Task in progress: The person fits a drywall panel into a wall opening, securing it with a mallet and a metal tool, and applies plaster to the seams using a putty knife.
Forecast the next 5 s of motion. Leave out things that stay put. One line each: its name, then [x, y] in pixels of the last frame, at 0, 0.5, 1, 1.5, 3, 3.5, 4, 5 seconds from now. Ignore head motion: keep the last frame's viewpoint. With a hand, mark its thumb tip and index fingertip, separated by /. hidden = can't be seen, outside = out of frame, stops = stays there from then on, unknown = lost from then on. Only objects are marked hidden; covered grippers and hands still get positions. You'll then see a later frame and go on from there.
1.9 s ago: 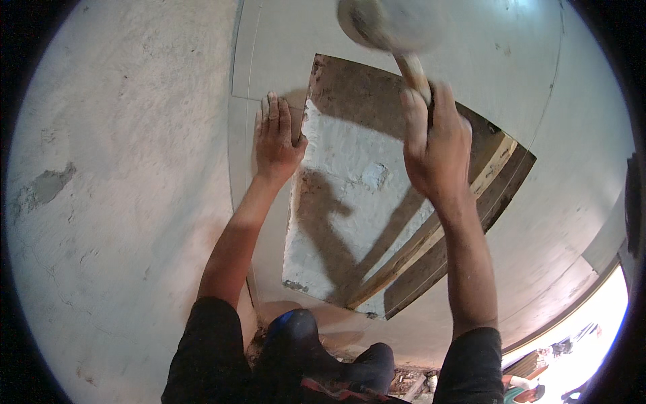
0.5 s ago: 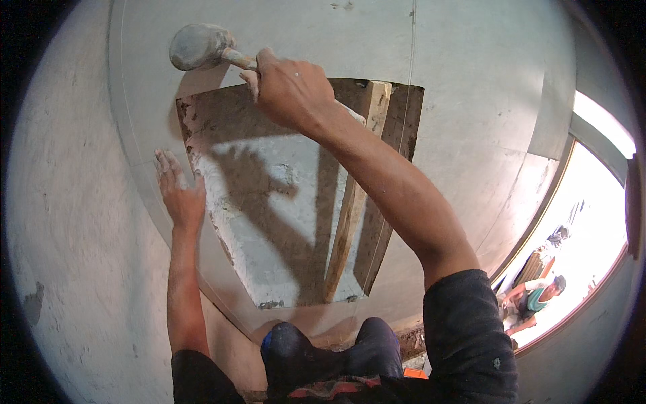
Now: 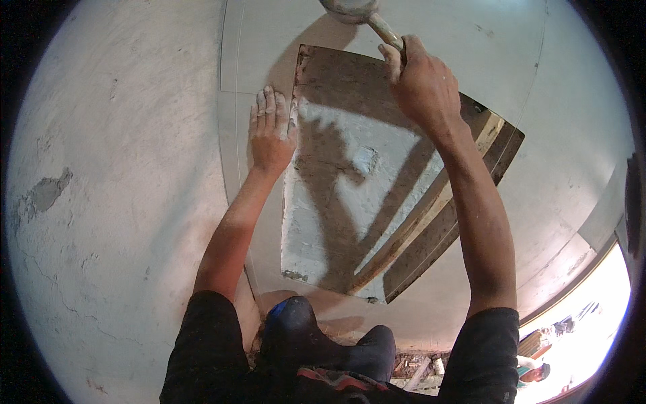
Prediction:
rubber mallet with wooden handle: [369, 16] [323, 19] [474, 85] [479, 146] [436, 328] [433, 364] [414, 397] hidden
left hand: [292, 119]/[279, 93] [297, 120]/[286, 93] [285, 123]/[277, 96] [285, 119]/[270, 93] [487, 197]/[487, 174] [484, 195]/[485, 180] [509, 173]/[514, 162] [497, 73]/[492, 21]
right hand: [383, 50]/[402, 54] [343, 45]/[364, 45] [373, 93]/[394, 100] [445, 177]/[456, 174] [430, 341]/[424, 346] [431, 371]/[426, 376] [409, 400]/[408, 402] outside

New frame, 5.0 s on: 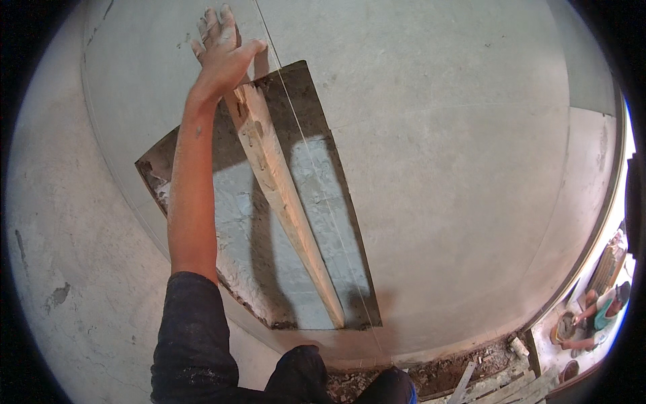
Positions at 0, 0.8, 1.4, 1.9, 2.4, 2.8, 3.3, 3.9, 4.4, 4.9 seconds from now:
left hand: [259, 40]/[219, 11] [275, 46]/[228, 9] [266, 46]/[226, 13] [246, 46]/[221, 16] [214, 124]/[197, 99] [368, 311]/[374, 306] [367, 339]/[375, 320] [370, 345]/[377, 319] [251, 266]/[235, 248] [182, 205]/[148, 195]
right hand: outside outside outside outside outside [405, 332]/[414, 323] [371, 328]/[368, 329] [378, 328]/[376, 337] [368, 333]/[372, 329] [360, 331]/[364, 338]

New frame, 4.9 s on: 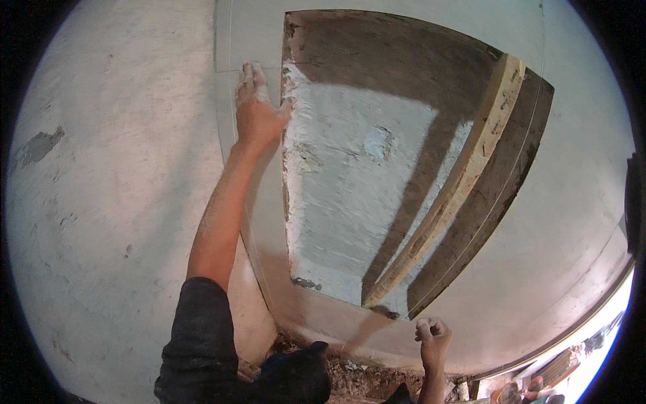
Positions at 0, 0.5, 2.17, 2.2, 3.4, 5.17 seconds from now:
left hand: [291, 100]/[253, 64] [291, 105]/[245, 66] [298, 112]/[255, 68] [299, 113]/[256, 68] [252, 82]/[226, 67] [220, 68]/[209, 58]
right hand: [422, 321]/[421, 328] [376, 234]/[382, 224] [226, 26]/outside [228, 26]/outside [293, 55]/[299, 55] [346, 312]/[347, 308]

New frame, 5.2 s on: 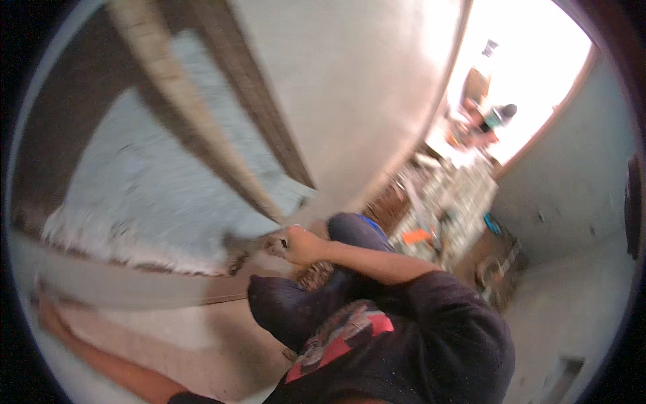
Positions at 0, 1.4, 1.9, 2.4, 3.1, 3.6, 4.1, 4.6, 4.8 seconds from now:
putty knife: hidden hidden [409, 259] [434, 209] hidden hidden [428, 195] [438, 183] [450, 176]
right hand: [276, 252]/[274, 249] [405, 271]/[408, 275] [407, 265]/[413, 265] [432, 215]/[437, 210] [436, 197]/[440, 188] [432, 192]/[434, 198] [426, 199]/[427, 203] [439, 191]/[439, 197] [452, 187]/[453, 193]

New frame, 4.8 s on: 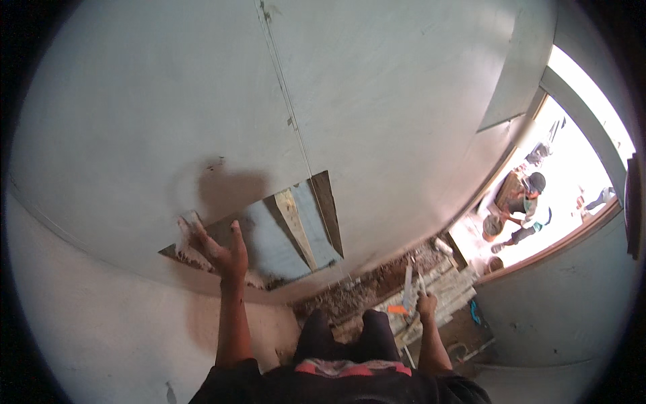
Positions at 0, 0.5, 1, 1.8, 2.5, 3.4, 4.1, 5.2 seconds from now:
putty knife: [422, 286] [426, 311] [437, 319] [461, 298] [461, 272] [451, 279] [231, 286] [165, 266]
left hand: [232, 222]/[191, 212] [298, 304]/[283, 285] [301, 355]/[294, 341] [307, 395]/[291, 374] [318, 396]/[299, 371] [327, 396]/[307, 380] [251, 364]/[243, 359] outside
right hand: [419, 293]/[419, 296] [423, 319]/[422, 322] [433, 330]/[434, 333] [458, 305]/[463, 309] [460, 276]/[462, 278] [450, 284]/[453, 281] [250, 295]/[248, 281] [178, 267]/[178, 258]

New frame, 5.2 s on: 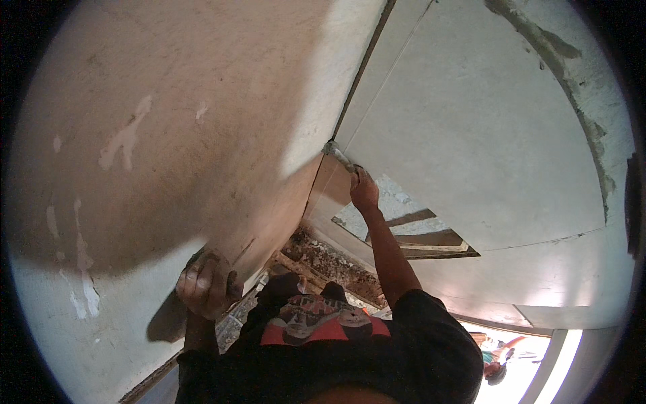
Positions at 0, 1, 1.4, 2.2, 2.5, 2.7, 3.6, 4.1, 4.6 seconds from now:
putty knife: [341, 159] [324, 160] [321, 163] [339, 173] [339, 171] [337, 162] [327, 164] [328, 170] [329, 178]
left hand: [228, 277]/[219, 257] [237, 291]/[230, 275] [240, 303]/[232, 284] [235, 295]/[232, 287] [237, 293]/[232, 287] [236, 296]/[232, 289] [241, 303]/[232, 287] stops
right hand: [353, 175]/[357, 167] [314, 170]/[311, 173] [315, 169]/[311, 172] [336, 193]/[344, 190] [335, 186]/[341, 185] [332, 179]/[336, 178] [331, 163]/[326, 166] [322, 181]/[319, 186] [318, 191]/[325, 193]

